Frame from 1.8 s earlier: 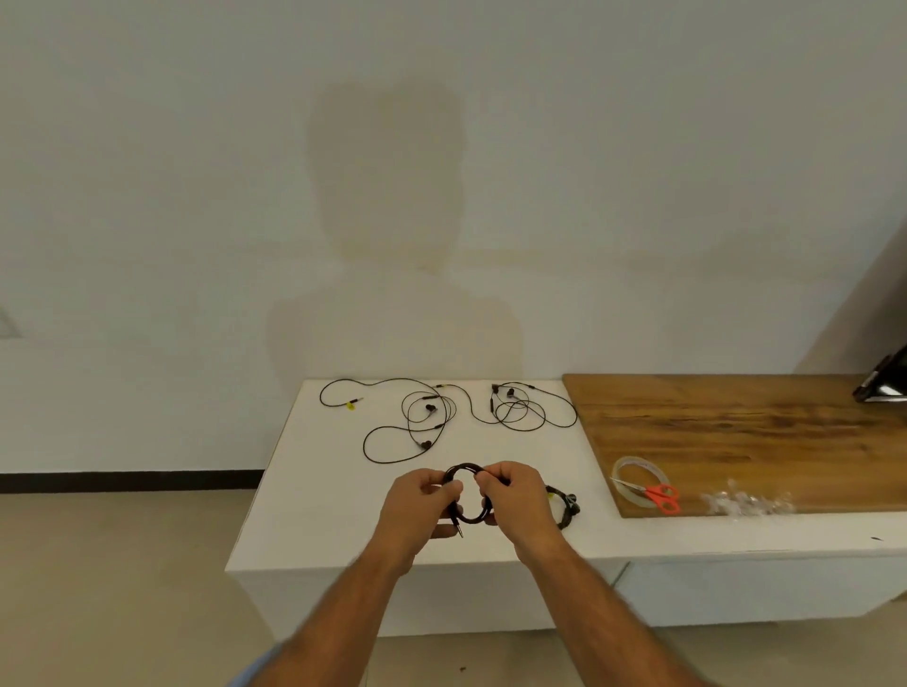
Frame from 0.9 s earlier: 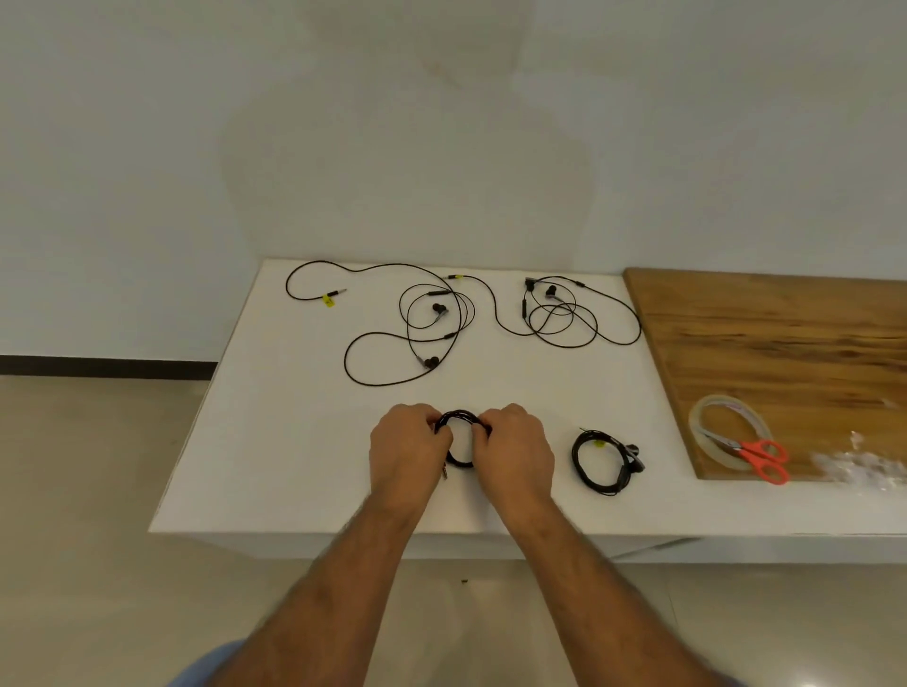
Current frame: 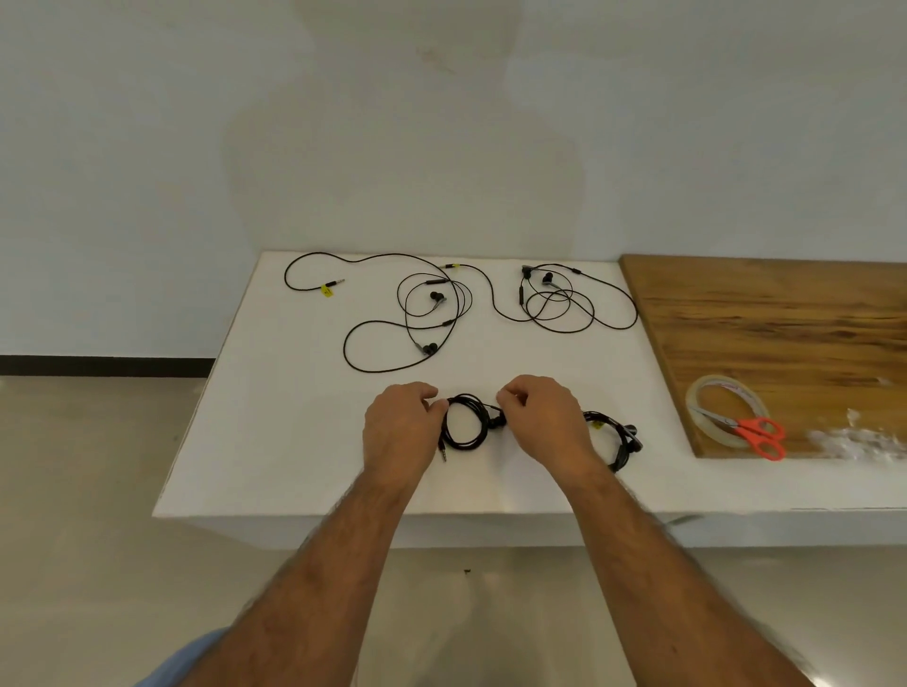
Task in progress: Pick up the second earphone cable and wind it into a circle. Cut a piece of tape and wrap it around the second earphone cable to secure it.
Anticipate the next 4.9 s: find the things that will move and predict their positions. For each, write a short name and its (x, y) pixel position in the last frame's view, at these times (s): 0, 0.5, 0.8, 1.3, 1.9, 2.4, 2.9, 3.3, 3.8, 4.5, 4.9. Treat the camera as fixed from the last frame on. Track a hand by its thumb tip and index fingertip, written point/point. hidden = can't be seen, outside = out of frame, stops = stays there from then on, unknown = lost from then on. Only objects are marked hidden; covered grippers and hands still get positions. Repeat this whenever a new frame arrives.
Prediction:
orange-handled scissors: (753, 432) (753, 432) (753, 432) (753, 432) (740, 428) (741, 433) (739, 435) (743, 435) (745, 438) (779, 407) (759, 414)
left hand: (441, 393)/(432, 383) (444, 392)/(442, 379) (453, 389)/(454, 379) (582, 425)/(576, 413) (689, 415)/(679, 387) (713, 430)/(703, 405) (702, 421)/(703, 408) (712, 420)/(699, 395) (708, 422)/(706, 399) (694, 407)/(698, 398) (689, 403)/(685, 399)
right hand: (506, 390)/(501, 397) (520, 388)/(510, 390) (565, 379)/(554, 372) (780, 428)/(769, 423) (738, 434)/(739, 415) (738, 439)/(739, 425) (735, 448)/(738, 435) (747, 457)/(739, 412) (742, 470)/(732, 420) (756, 414)/(765, 398) (739, 426)/(753, 401)

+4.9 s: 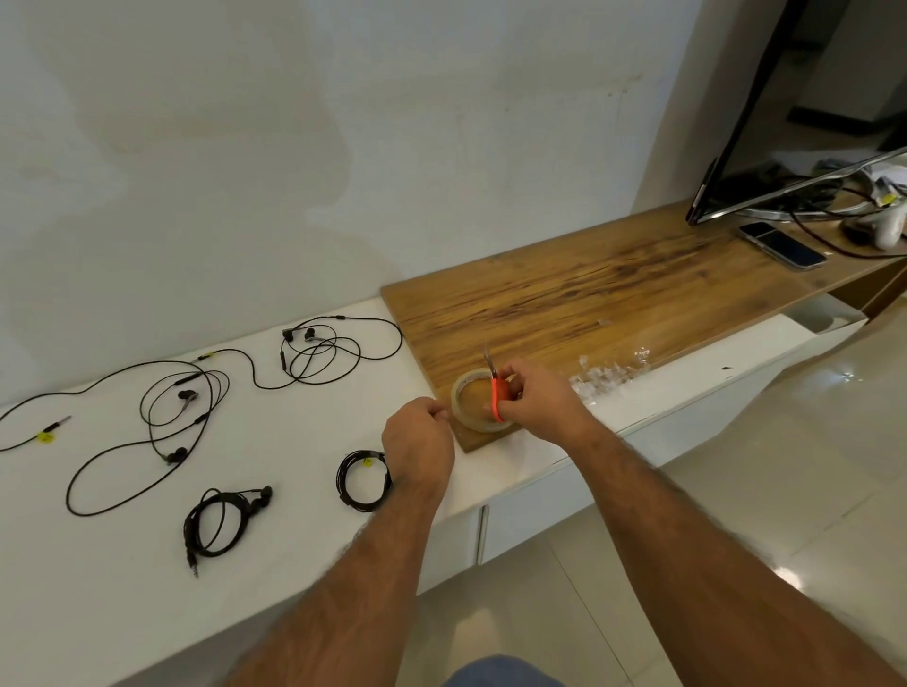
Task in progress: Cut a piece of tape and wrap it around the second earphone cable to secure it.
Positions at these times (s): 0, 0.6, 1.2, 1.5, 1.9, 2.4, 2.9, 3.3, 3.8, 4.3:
orange-handled scissors: (496, 391) (486, 381) (503, 378) (525, 385) (517, 370) (468, 480) (462, 464) (465, 460) (467, 462) (476, 449)
left hand: (437, 406)/(439, 403) (417, 423)/(426, 424) (433, 453)/(439, 461) (431, 443)/(441, 448) (423, 427)/(433, 429) (423, 447)/(432, 449) (421, 444)/(428, 448) (421, 439)/(431, 449) (420, 435)/(429, 448) (413, 424)/(420, 417)
right hand: (483, 409)/(492, 381) (480, 399)/(491, 379) (484, 381)/(491, 384) (505, 387)/(506, 393) (499, 368)/(500, 372) (456, 465)/(454, 490) (446, 458)/(445, 470) (451, 468)/(452, 473) (461, 470)/(457, 475) (469, 467)/(480, 449)

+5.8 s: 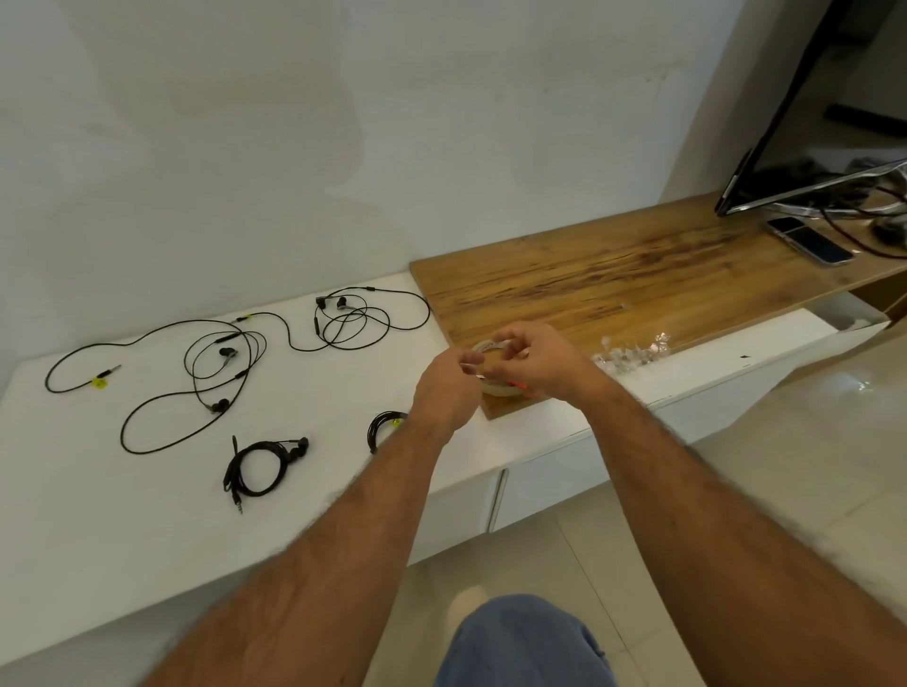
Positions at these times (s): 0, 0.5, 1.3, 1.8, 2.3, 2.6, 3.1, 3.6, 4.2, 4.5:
coiled black earphones: (259, 469) (259, 469) (273, 464) (277, 459) (278, 462) (281, 465) (265, 460) (209, 415) outside outside
piece of clear tape: (469, 360) (383, 389) (267, 411) (267, 415) (273, 413) (274, 415) (266, 414) (192, 342) outside outside
left hand: (468, 381)/(482, 359) (354, 398)/(368, 379) (244, 451)/(244, 448) (241, 462)/(242, 445) (246, 445)/(249, 436) (251, 440)/(248, 442) (229, 431)/(234, 437) (145, 390)/(149, 395) outside outside
right hand: (478, 368)/(488, 341) (388, 384)/(391, 387) (263, 405)/(280, 407) (262, 444)/(271, 420) (284, 444)/(276, 420) (291, 442)/(279, 420) (262, 447)/(270, 419) (196, 397)/(214, 356) outside outside

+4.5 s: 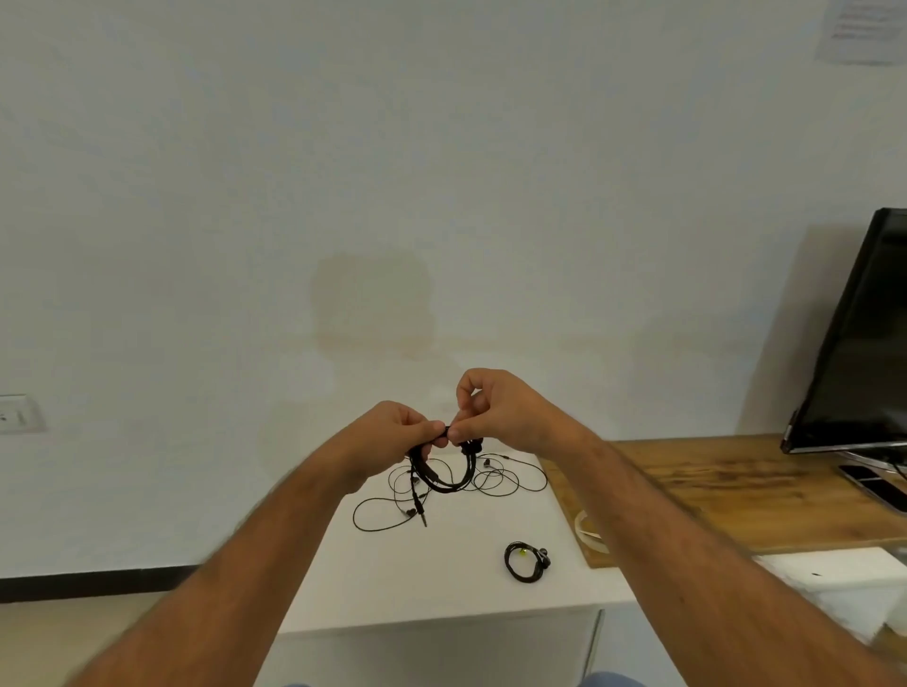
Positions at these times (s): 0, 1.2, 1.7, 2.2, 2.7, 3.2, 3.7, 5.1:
coiled black earphones: (445, 462) (467, 456) (469, 446) (465, 459) (470, 487) (473, 486) (481, 478) (497, 465)
piece of clear tape: (455, 411) (476, 423) (480, 417) (474, 432) (480, 459) (492, 459) (489, 452) (493, 428)
left hand: (443, 422)/(437, 452) (470, 409)/(468, 436) (475, 412)/(474, 439) (465, 423)/(459, 448) (467, 448)/(470, 457) (488, 457)/(491, 457) (491, 455)/(493, 456) (494, 429)/(492, 435)
right hand: (451, 438)/(464, 411) (480, 427)/(487, 427) (495, 414)/(503, 429) (475, 433)/(488, 432) (490, 437)/(479, 448) (502, 443)/(493, 455) (493, 447)/(487, 447) (494, 426)/(492, 430)

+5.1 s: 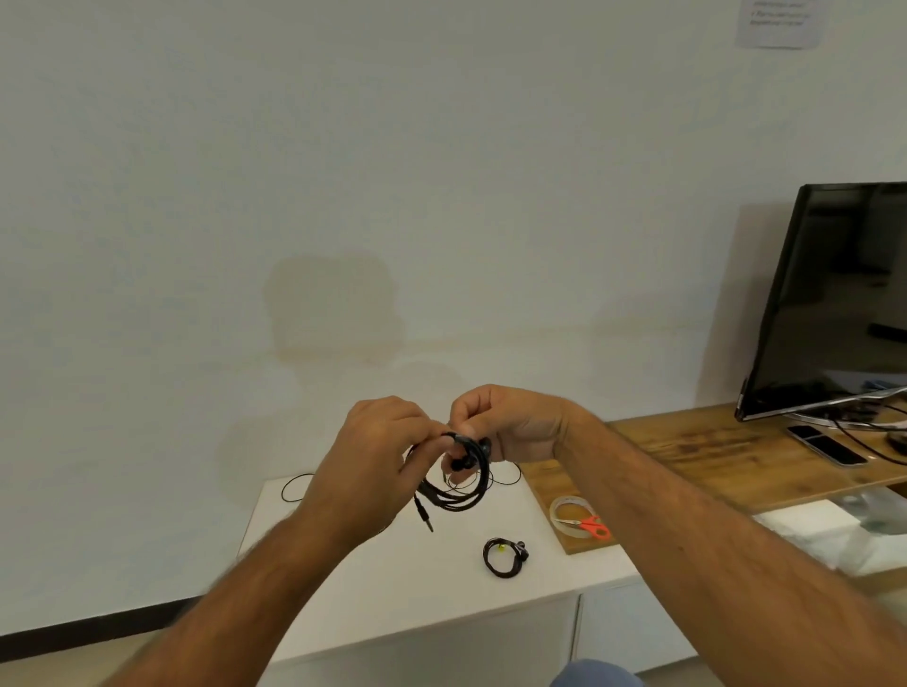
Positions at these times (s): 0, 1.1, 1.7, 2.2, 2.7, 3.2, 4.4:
coiled black earphones: (453, 473) (434, 476) (432, 486) (437, 505) (435, 511) (436, 523) (426, 563)
piece of clear tape: (449, 435) (428, 450) (426, 460) (436, 473) (432, 481) (429, 494) hidden
left hand: (449, 436)/(449, 441) (425, 455)/(430, 471) (420, 464)/(432, 471) (430, 471)/(436, 482) (425, 480)/(431, 495) (424, 489)/(422, 516) (417, 543)/(423, 553)
right hand: (449, 433)/(448, 436) (434, 444)/(424, 446) (428, 453)/(420, 457) (442, 477)/(441, 469) (441, 473)/(426, 463) (426, 496)/(425, 494) (433, 547)/(428, 521)

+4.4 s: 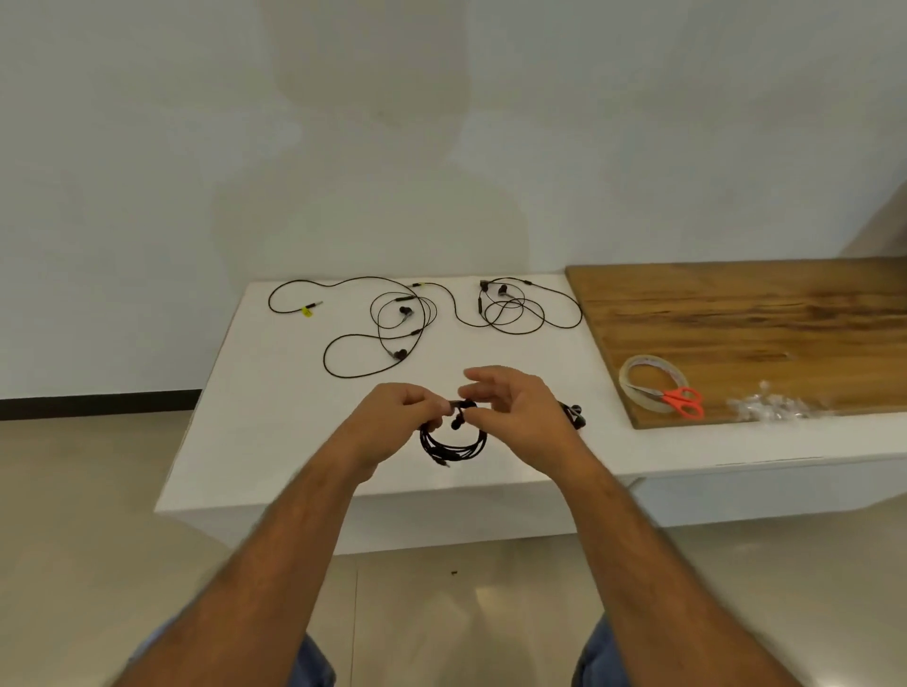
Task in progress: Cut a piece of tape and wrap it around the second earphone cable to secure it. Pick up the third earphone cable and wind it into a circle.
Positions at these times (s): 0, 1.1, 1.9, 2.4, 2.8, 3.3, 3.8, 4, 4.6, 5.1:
black earphones with yellow tag: (378, 323) (378, 323) (378, 323) (378, 323) (374, 337) (380, 353) (364, 295) (374, 225) hidden hidden
left hand: (442, 404)/(450, 417) (441, 407)/(445, 393) (419, 374)/(418, 358) (426, 335)/(408, 322) (401, 354)/(398, 358) (393, 309)/(387, 321) (276, 11)/(290, 99) unknown
right hand: (465, 413)/(461, 375) (477, 401)/(480, 392) (464, 391)/(460, 382) (466, 378)/(462, 374) (458, 382)/(456, 379) (420, 332)/(414, 303) (303, 91)/(330, 73) outside unknown

